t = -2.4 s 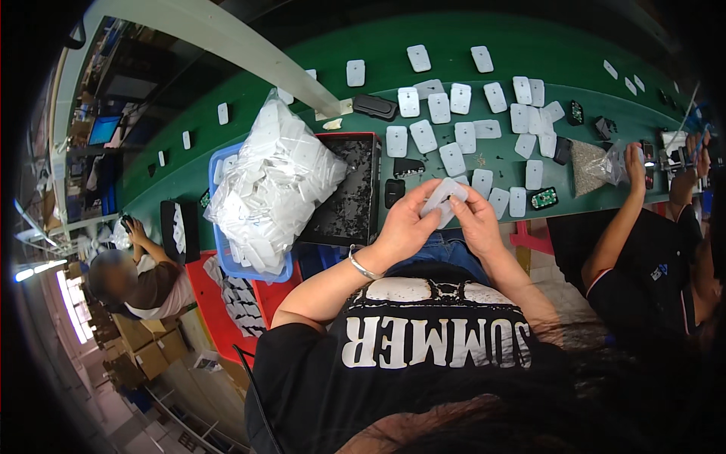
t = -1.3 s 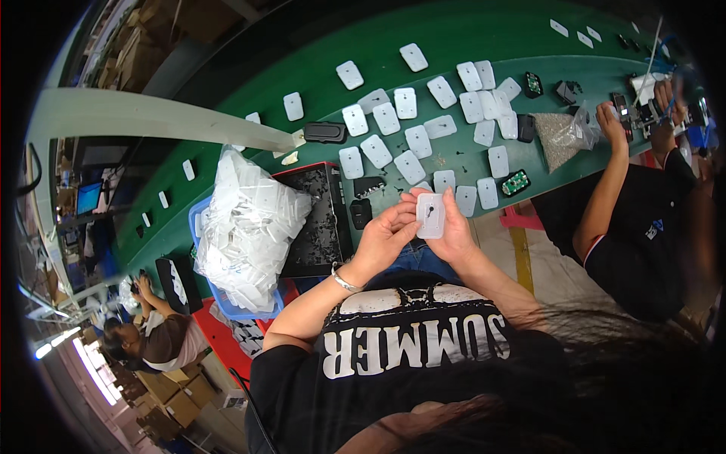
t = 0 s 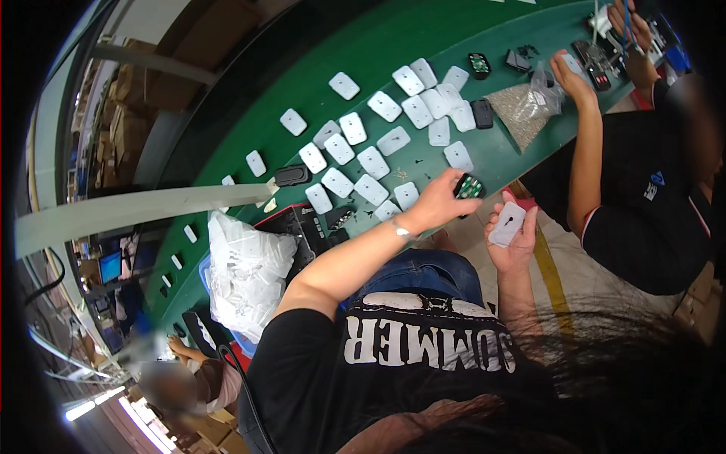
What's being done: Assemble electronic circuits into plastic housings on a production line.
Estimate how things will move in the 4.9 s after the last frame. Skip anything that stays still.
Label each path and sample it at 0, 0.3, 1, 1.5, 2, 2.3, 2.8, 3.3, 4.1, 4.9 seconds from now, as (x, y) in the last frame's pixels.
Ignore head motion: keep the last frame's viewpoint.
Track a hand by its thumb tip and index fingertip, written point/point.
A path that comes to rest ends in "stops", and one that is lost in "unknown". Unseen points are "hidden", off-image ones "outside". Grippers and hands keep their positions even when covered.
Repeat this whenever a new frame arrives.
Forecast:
white plastic cover: (507, 225) (438, 216) (369, 244) (360, 241) (351, 238) (346, 237) (361, 235) (400, 216) (442, 160) (444, 157)
black housing with green circuit board: (468, 188) (387, 224) (357, 229) (366, 232) (360, 228) (346, 234) (370, 222) (393, 211) hidden hidden
left hand: (482, 204)/(470, 181) (385, 210)/(396, 195) (370, 232)/(351, 217) (379, 238)/(358, 217) (374, 233)/(354, 207) (356, 232)/(348, 212) (365, 235)/(359, 210) (406, 218)/(404, 194) (406, 241)/(404, 228) (398, 247)/(399, 236)
right hand: (541, 209)/(510, 194) (479, 185)/(435, 182) (394, 198)/(355, 205) (403, 206)/(365, 206) (391, 215)/(368, 197) (369, 227)/(366, 199) (380, 229)/(373, 224) (418, 216)/(417, 196) (453, 160)/(459, 158) (462, 160)/(469, 161)

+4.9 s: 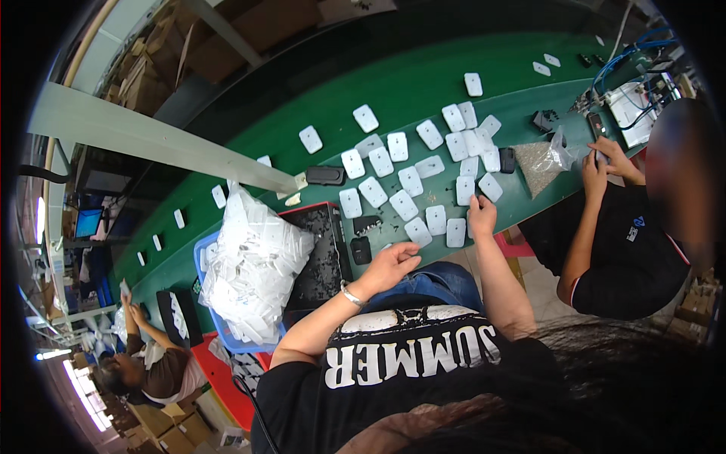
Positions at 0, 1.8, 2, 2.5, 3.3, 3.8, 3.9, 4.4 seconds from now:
black housing with green circuit board: (361, 250) (361, 250) (361, 250) (361, 250) (365, 254) (370, 258) (367, 260) (377, 251)
left hand: (423, 261)/(422, 251) (387, 291)/(388, 277) (378, 289)/(378, 277) (372, 289)/(368, 277) (375, 258)/(363, 245) (368, 260)/(374, 236) (373, 257)/(379, 233) (405, 265)/(394, 229)
right hand: (478, 197)/(483, 199) (509, 428)/(496, 383) (515, 419)/(507, 378) (520, 383)/(506, 348) (447, 260)/(439, 246) (396, 253)/(387, 233) (396, 256)/(388, 233) (418, 252)/(407, 237)

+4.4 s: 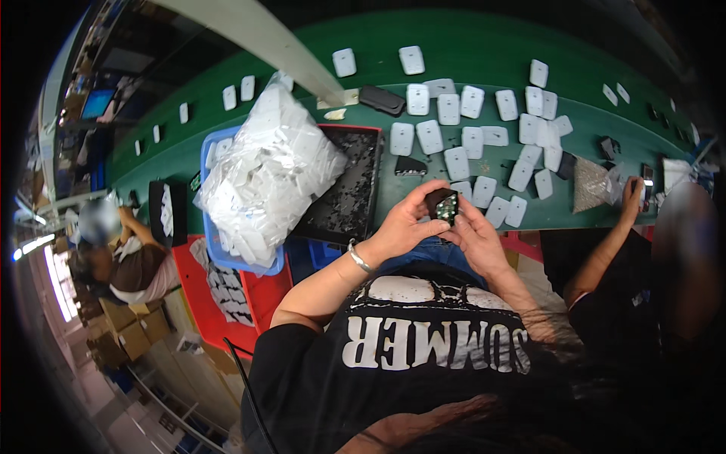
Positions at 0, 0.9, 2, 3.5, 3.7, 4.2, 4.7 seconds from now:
black housing with green circuit board: (442, 205) (579, 118) (568, 172) (568, 172) (568, 172) (568, 172) hidden
black housing with green circuit board: (411, 167) (411, 167) (405, 168) (413, 177) (404, 178) (401, 179) (551, 131)
left hand: (450, 227)/(450, 183) (446, 221)/(447, 204) (422, 236)/(425, 223) (401, 223)/(398, 207) (398, 227)/(397, 213) (392, 224)/(393, 213) (406, 221)/(409, 210)
right hand: (464, 217)/(456, 196) (576, 132)/(580, 129) (429, 175)/(423, 159) (418, 191)/(428, 169) (411, 191)/(421, 168) (407, 193)/(417, 169) (545, 137)/(565, 133)

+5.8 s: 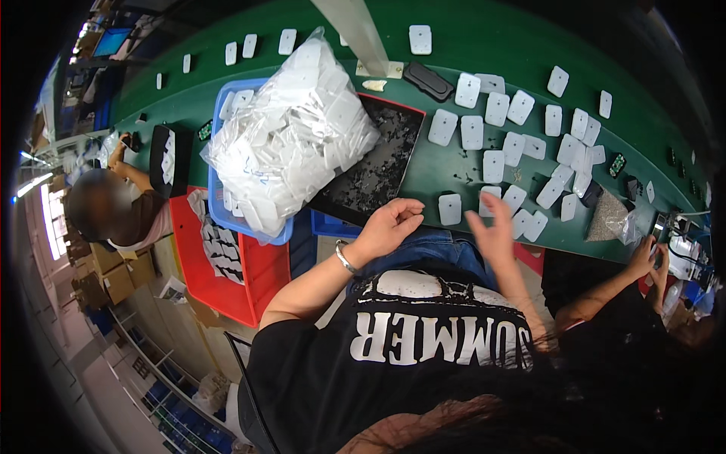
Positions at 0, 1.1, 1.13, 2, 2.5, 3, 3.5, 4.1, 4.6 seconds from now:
white plastic cover: hidden hidden hidden hidden hidden hidden (406, 188) (459, 191) (464, 195)
left hand: (426, 221)/(427, 210) (455, 208)/(450, 180) (455, 208)/(451, 182) (298, 152)/(292, 147) (292, 148)/(288, 137) (276, 155)/(280, 150) (398, 192)/(404, 168) (459, 214)/(465, 187) (463, 218)/(471, 190)
right hand: (481, 215)/(496, 195) (456, 228)/(475, 208) (456, 228)/(474, 208) (459, 217)/(462, 203) (482, 190)/(483, 186) (478, 158)/(481, 158) (480, 180)/(483, 179) (476, 214)/(481, 210) (479, 218)/(485, 217)

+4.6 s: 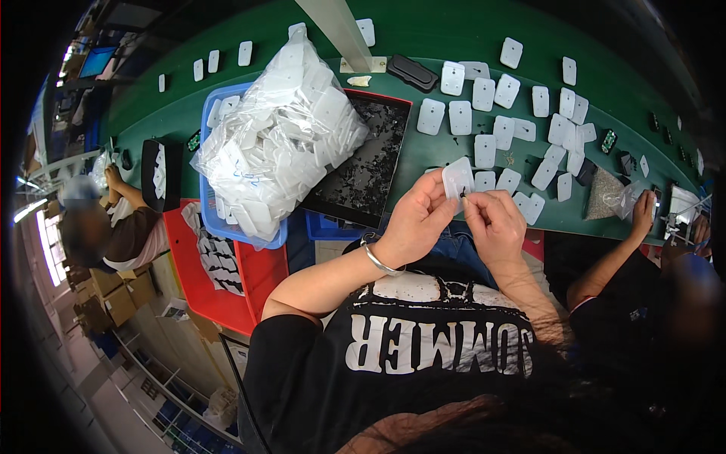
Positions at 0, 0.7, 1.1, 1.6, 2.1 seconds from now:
white plastic cover: (458, 178) (451, 182) (449, 185) (464, 214) (484, 187)
small black button piece: (463, 193) (455, 192) (465, 193) (476, 194) (486, 194)
left hand: (460, 202)/(465, 173) (456, 199)/(456, 182) (455, 196)/(456, 183) (469, 219)/(475, 208) (488, 188)/(491, 179)
right hand: (476, 201)/(481, 200) (466, 204)/(471, 207) (465, 209)/(470, 212) (484, 201)/(476, 193) (508, 195)/(498, 183)

